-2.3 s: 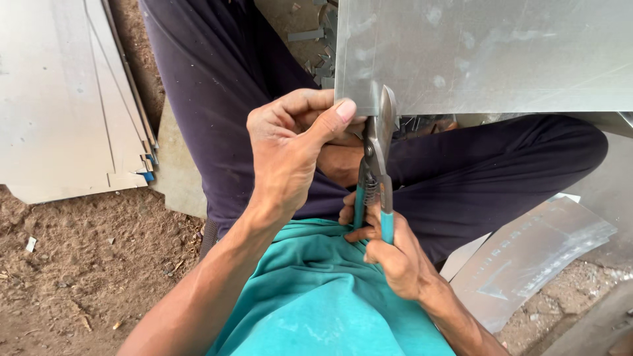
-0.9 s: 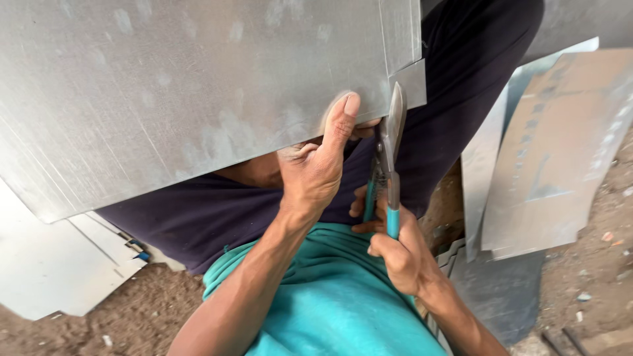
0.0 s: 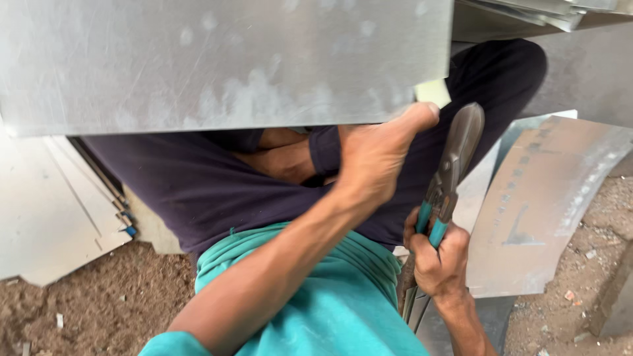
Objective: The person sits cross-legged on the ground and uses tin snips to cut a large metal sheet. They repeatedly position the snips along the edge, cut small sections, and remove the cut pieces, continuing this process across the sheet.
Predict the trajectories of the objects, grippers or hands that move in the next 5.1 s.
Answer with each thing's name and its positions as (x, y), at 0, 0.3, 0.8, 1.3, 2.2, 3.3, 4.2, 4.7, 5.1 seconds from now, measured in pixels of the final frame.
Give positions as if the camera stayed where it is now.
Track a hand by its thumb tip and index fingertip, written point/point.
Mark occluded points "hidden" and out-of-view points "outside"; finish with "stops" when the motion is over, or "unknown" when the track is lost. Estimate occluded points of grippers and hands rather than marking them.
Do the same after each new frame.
tin snips with teal handles: (447, 178) (407, 188) (344, 162) (346, 154) (402, 155) (427, 175) (362, 157) (376, 165) (410, 157)
large gray metal sheet: (223, 54) (228, 60) (423, 14) (411, 23) (235, 63) (209, 40) (565, 199) (551, 196) (551, 196)
left hand: (423, 109)/(403, 110) (55, 98)/(110, 108) (270, 120)/(280, 116) (268, 121)/(278, 117) (386, 90)/(384, 79) (398, 92)/(392, 86) (502, 290)/(479, 267) unknown
right hand: (414, 230)/(405, 223) (408, 240)/(398, 240) (353, 246)/(333, 202) (358, 229)/(344, 210) (382, 226)/(369, 189) (396, 214)/(390, 210) (347, 199)/(335, 196) (368, 206)/(356, 199) (393, 209)/(382, 200)

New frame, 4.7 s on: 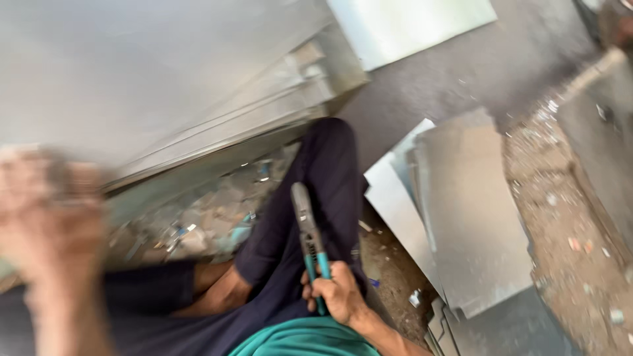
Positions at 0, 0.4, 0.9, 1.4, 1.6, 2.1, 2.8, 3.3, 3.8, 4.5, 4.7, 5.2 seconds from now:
tin snips with teal handles: (310, 243) (327, 226) (243, 251) (231, 235) (236, 233) (303, 214) (298, 211) (304, 217) (314, 225) (223, 239) (234, 233) (269, 229)
large gray metal sheet: (176, 52) (199, 58) (191, 97) (194, 126) (197, 128) (109, 182) (144, 216) (126, 218) (127, 203) (223, 128) (228, 131) (242, 127)
right hand: (319, 282)/(310, 281) (339, 274)/(329, 270) (279, 308)/(256, 284) (265, 292)/(251, 281) (268, 284)/(263, 285) (318, 277)/(300, 245) (308, 273)/(297, 260) (319, 251)/(323, 251) (337, 276)/(332, 280) (252, 308)/(234, 276) (265, 295)/(249, 283) (303, 278)/(294, 274)

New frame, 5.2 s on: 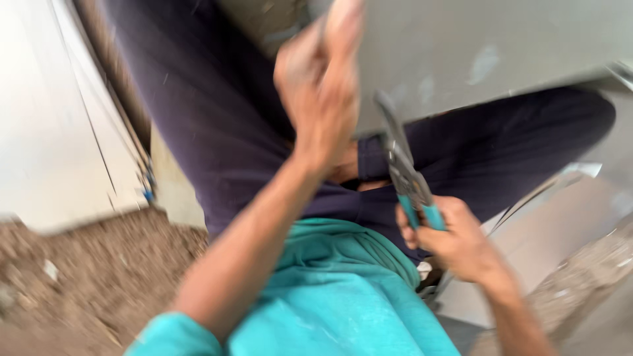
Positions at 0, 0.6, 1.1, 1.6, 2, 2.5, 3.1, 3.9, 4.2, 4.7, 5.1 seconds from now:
tin snips with teal handles: (404, 168) (440, 155) (441, 161) (434, 180) (424, 172) (353, 149) (368, 154) (433, 163) (431, 163) (448, 195) (430, 185)
large gray metal sheet: (475, 47) (327, 40) (335, 27) (329, 19) (437, 13) (426, 26) (464, 40) (338, 37) (334, 43) (314, 14) (353, 23)
left hand: outside/(352, 54) (448, 104)/(445, 94) (460, 90)/(446, 89) (358, 101)/(359, 95) (229, 53)/(247, 58) (304, 100)/(309, 95) (318, 3)/(313, 48) (441, 111)/(440, 105) (440, 116)/(439, 109) (482, 112)/(456, 100) (222, 4)/(233, 7)
right hand: (413, 238)/(397, 225) (413, 219)/(400, 180) (433, 208)/(427, 204) (435, 223)/(430, 219) (416, 228)/(401, 216) (362, 236)/(332, 188) (378, 218)/(368, 218) (410, 230)/(398, 189) (410, 219)/(397, 206) (426, 224)/(420, 219) (420, 233)/(408, 229)

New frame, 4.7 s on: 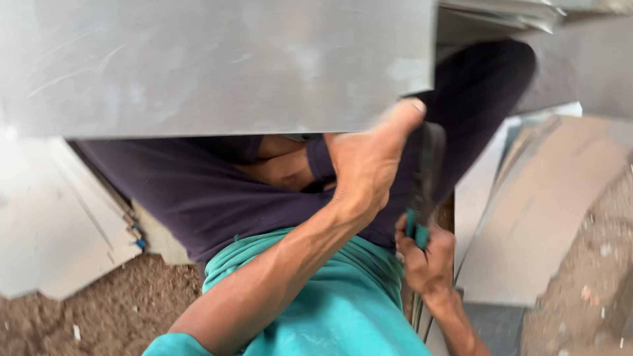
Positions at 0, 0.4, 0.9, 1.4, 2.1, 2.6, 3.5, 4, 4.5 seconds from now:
tin snips with teal handles: (423, 193) (409, 184) (322, 165) (324, 156) (422, 182) (407, 148) (398, 160) (372, 149) (380, 143)
large gray metal sheet: (218, 61) (240, 62) (416, 15) (409, 27) (252, 60) (233, 82) (231, 43) (550, 178) (543, 174)
left hand: (409, 107)/(392, 97) (92, 92)/(105, 90) (254, 125)/(259, 123) (257, 125)/(262, 127) (368, 98)/(377, 108) (385, 105)/(386, 94) (318, 105)/(321, 100) (506, 233)/(478, 218) (407, 36)/(403, 4)
right hand: (404, 227)/(399, 223) (407, 236)/(397, 233) (330, 244)/(312, 206) (335, 230)/(320, 220) (400, 245)/(388, 206) (389, 218)/(377, 188) (399, 218)/(393, 215) (370, 205)/(363, 206) (373, 196)/(361, 194)

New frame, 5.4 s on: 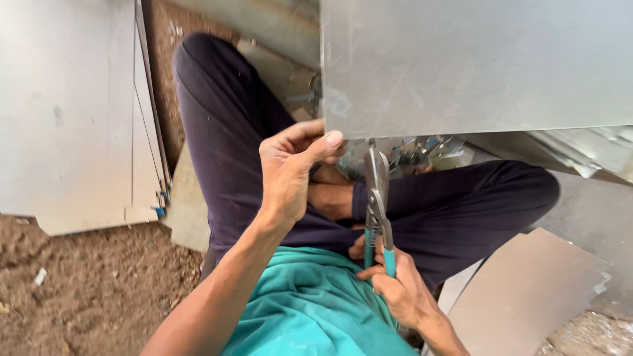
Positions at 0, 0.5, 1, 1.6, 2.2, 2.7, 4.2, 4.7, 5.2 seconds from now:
tin snips with teal handles: (377, 210) (364, 180) (368, 185) (422, 227) (418, 212) (440, 235) (382, 187) (429, 223) (428, 202)
large gray metal sheet: (480, 61) (445, 87) (442, 95) (296, 86) (298, 102) (284, 90) (464, 111) (318, 88) (308, 106)
left hand: (336, 135)/(338, 128) (328, 132)/(330, 127) (329, 129)/(326, 126) (398, 155)/(394, 162) (417, 167)/(414, 160) (443, 162)/(430, 157) (349, 128)/(347, 133) (396, 129)/(386, 145) (434, 157)/(430, 151)
right hand: (379, 274)/(360, 243) (361, 251)/(342, 215) (363, 244)/(350, 237) (401, 281)/(389, 245) (401, 263)/(391, 249) (427, 270)/(423, 266) (378, 242)/(367, 236) (414, 271)/(400, 241) (403, 253)/(397, 222)

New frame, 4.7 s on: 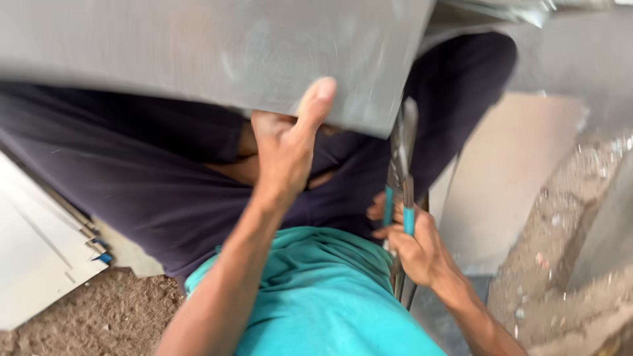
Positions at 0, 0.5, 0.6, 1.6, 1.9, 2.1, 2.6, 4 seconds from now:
tin snips with teal handles: (401, 172) (394, 148) (392, 148) (409, 169) (398, 171) (365, 165) (329, 145) (404, 159)
large gray metal sheet: (228, 49) (251, 69) (251, 72) (233, 52) (312, 30) (379, 10) (350, 30) (263, 66)
left hand: (320, 85)/(318, 106) (383, 99)/(379, 89) (383, 100)/(379, 89) (193, 113)/(203, 98) unknown
right hand: (394, 230)/(375, 199) (379, 216)/(366, 181) (380, 217)/(367, 187) (408, 218)/(398, 213) (397, 222)/(385, 221) (375, 230)/(356, 212) (344, 230)/(317, 187) (389, 226)/(372, 189)

